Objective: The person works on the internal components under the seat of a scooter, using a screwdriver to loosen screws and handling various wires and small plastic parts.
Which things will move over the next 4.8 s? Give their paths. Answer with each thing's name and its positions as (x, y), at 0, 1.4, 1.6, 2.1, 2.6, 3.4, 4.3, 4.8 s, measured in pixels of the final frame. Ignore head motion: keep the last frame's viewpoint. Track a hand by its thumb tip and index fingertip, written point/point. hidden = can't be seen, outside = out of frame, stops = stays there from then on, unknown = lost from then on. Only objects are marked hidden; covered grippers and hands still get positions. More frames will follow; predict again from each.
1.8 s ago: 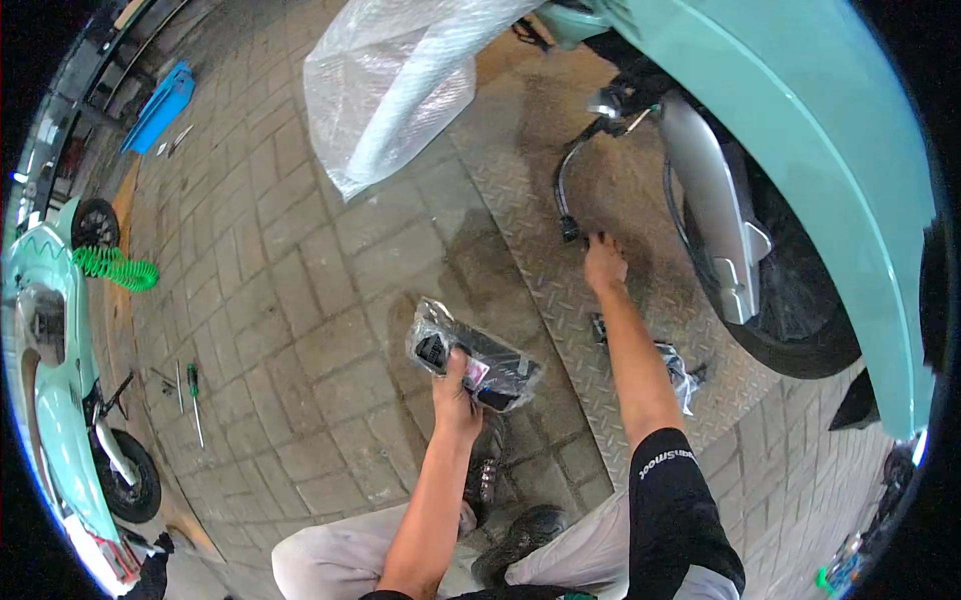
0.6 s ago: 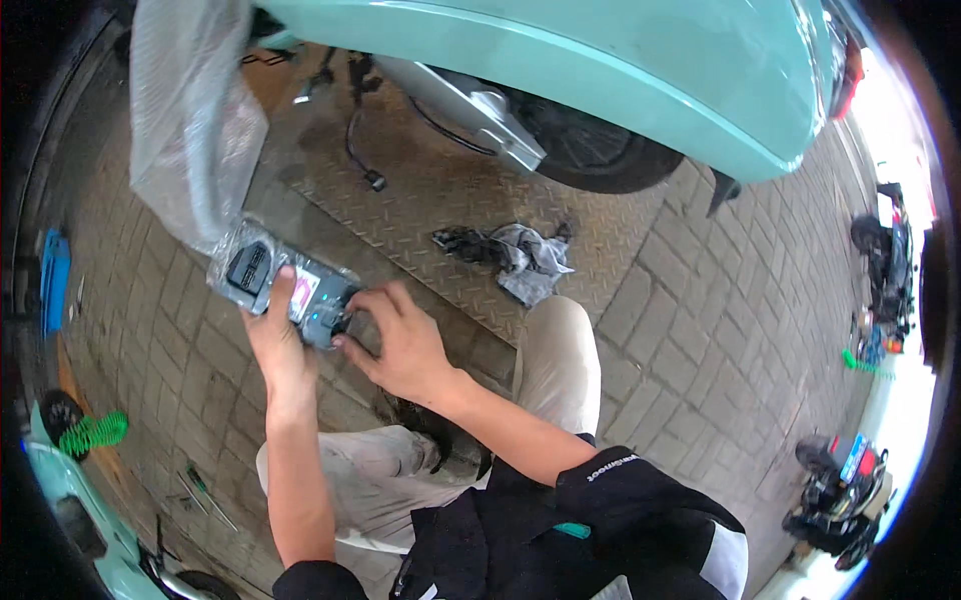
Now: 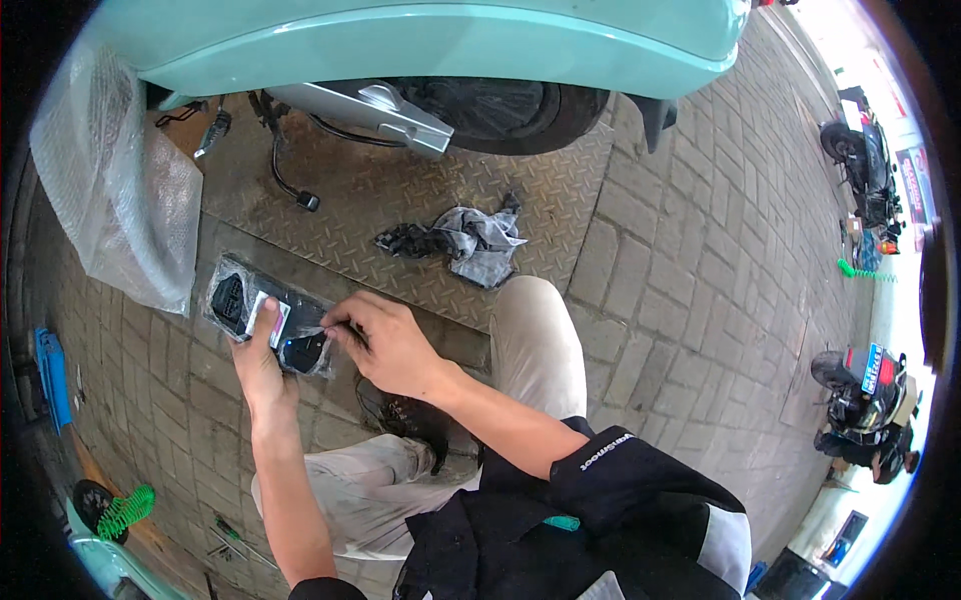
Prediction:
black electronic module in clear plastic bag: (270, 316) (189, 304) (182, 296) (180, 298) (180, 300) (181, 305) (171, 309) (177, 300)
small black key fob: hidden (219, 282) (210, 286) (218, 309) (190, 287) (233, 276) (212, 276) (231, 271)
left hand: (270, 301)/(256, 291) (158, 315)/(179, 291) (151, 309)/(174, 281) (146, 312)/(171, 281) (144, 311)/(170, 284) (148, 310)/(167, 287) (151, 296)/(159, 296) (162, 286)/(160, 303)
right hand: (336, 332)/(335, 319) (210, 304)/(203, 276) (216, 306)/(195, 287) (240, 333)/(189, 333) (215, 311)/(165, 324) (239, 297)/(224, 259) (216, 301)/(222, 258) (232, 277)/(238, 254)

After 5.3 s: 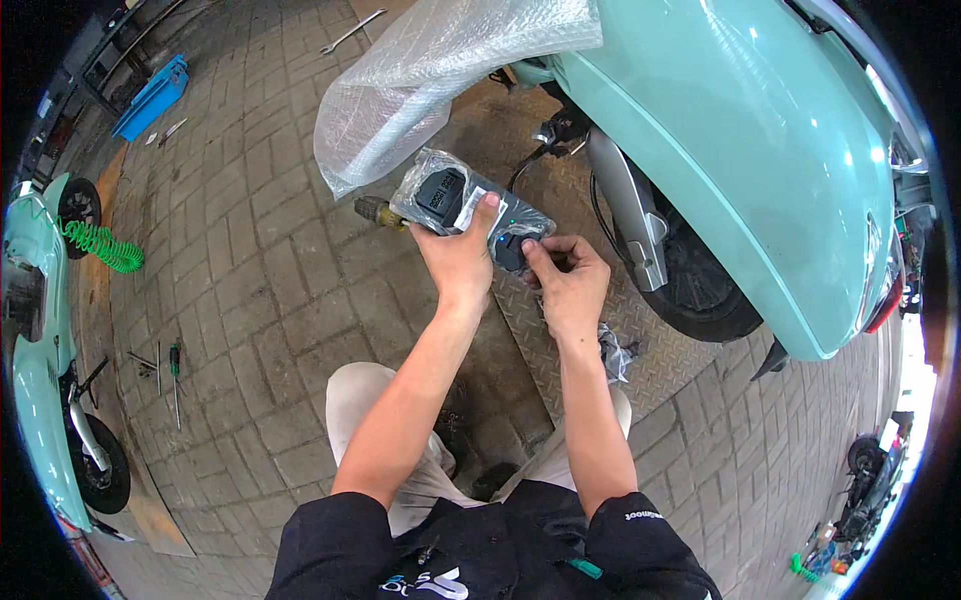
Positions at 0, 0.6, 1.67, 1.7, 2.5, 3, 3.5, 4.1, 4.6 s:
black electronic module in clear plastic bag: (471, 208) (493, 227) (499, 236) (499, 236) (480, 223) (486, 224) (489, 227) (501, 234) (517, 244)
small black key fob: (538, 249) (573, 262) (580, 270) (581, 270) (564, 269) (557, 263) (592, 276) (597, 258) (597, 249)
screwdriver with dirty yellow handle: (380, 211) (414, 214) (430, 225) (430, 224) (381, 215) (394, 221) (398, 225) (413, 215) (415, 218)
left hand: (493, 195)/(446, 191) (509, 208)/(484, 199) (511, 210)/(496, 206) (512, 210)/(497, 206) (502, 214)/(449, 204) (502, 212)/(457, 204) (500, 208)/(454, 204) (519, 220)/(479, 208) (527, 222)/(514, 213)
right hand: (527, 246)/(541, 250) (533, 266)/(560, 231) (567, 262)/(575, 251) (568, 261)/(576, 251) (531, 255)/(550, 256) (525, 254)/(550, 248) (601, 261)/(598, 251) (574, 249)/(580, 242) (582, 237)/(585, 231)

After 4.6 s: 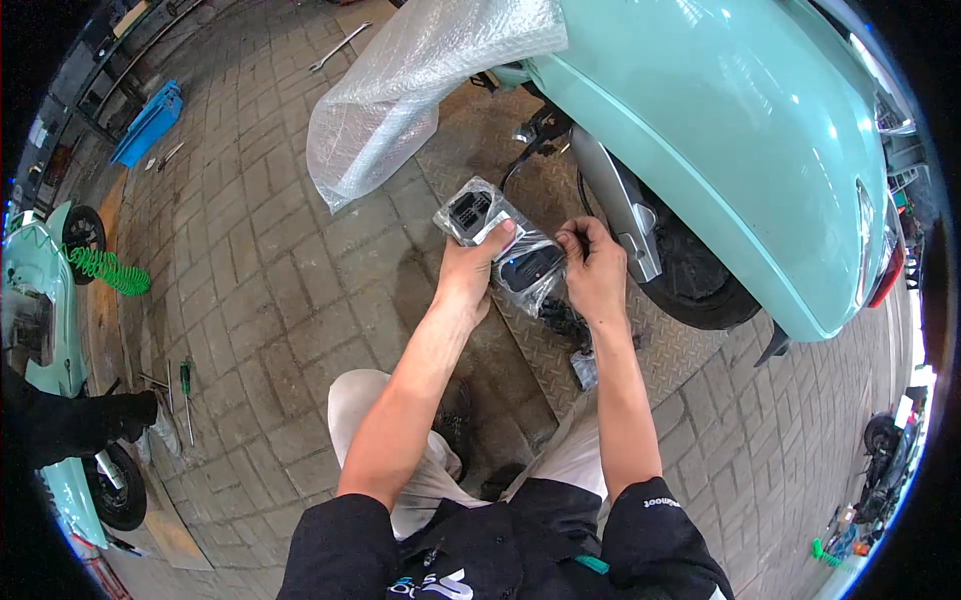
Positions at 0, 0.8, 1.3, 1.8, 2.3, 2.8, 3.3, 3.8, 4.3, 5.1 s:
black electronic module in clear plastic bag: (500, 244) (475, 229) (465, 229) (461, 221) (461, 221) (464, 223) (474, 231) (474, 237) (492, 241) (559, 284)
small black key fob: (581, 243) (558, 269) (564, 274) (530, 253) (555, 267) (549, 289) (565, 278) hidden hidden hidden
screwdriver with dirty yellow handle: (399, 226) (403, 231) (393, 229) (358, 211) (367, 214) (374, 216) (397, 222) (410, 216) (423, 217) (348, 238)
left hand: (508, 221)/(497, 214) (478, 208)/(460, 207) (471, 206)/(453, 204) (485, 211)/(422, 202) (488, 213)/(432, 208) (490, 214)/(433, 206) (480, 210)/(451, 203) (492, 216)/(476, 209) (510, 222)/(481, 212) (428, 212)/(407, 220)
right hand: (564, 232)/(568, 226) (530, 281)/(526, 260) (557, 274)/(560, 254) (536, 255)/(543, 247) (525, 256)/(535, 253) (525, 276)/(531, 258) (535, 271)/(561, 242) (524, 267)/(534, 235) (537, 273)/(542, 247) (575, 288)/(587, 291)

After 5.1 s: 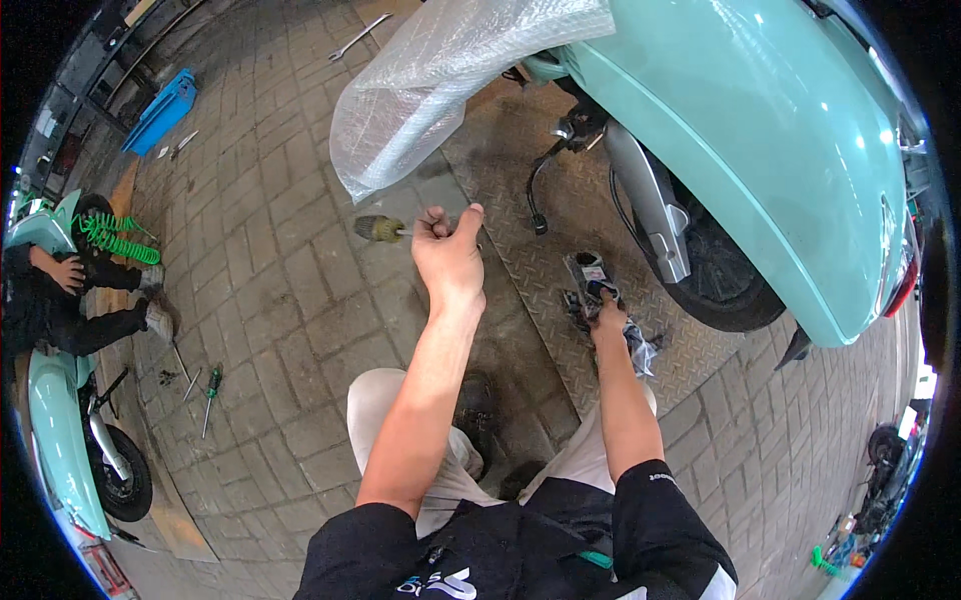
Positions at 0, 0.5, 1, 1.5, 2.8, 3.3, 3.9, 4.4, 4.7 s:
small black key fob: hidden hidden hidden hidden hidden hidden hidden (815, 331) (893, 296)
screwdriver with dirty yellow handle: (384, 229) (384, 228) (425, 216) (480, 197) (562, 294) (553, 219) stops
dirty grey rag: (638, 346) (597, 342) (611, 356) (666, 209) stops
left hand: (472, 204)/(447, 212) (450, 214)/(428, 216) (487, 205)/(466, 204) (546, 244)/(525, 234) (554, 323)/(544, 271) (571, 305)/(554, 262) (414, 470)/(408, 446) (296, 374)/(290, 360) (294, 349)/(288, 335)
right hand: (602, 287)/(613, 290) (619, 288)/(619, 299) (629, 340)/(633, 336) (592, 312)/(597, 300) (534, 314)/(544, 298) (545, 304)/(558, 293) (655, 438)/(659, 425) (816, 336)/(802, 324) (892, 289)/(891, 290)

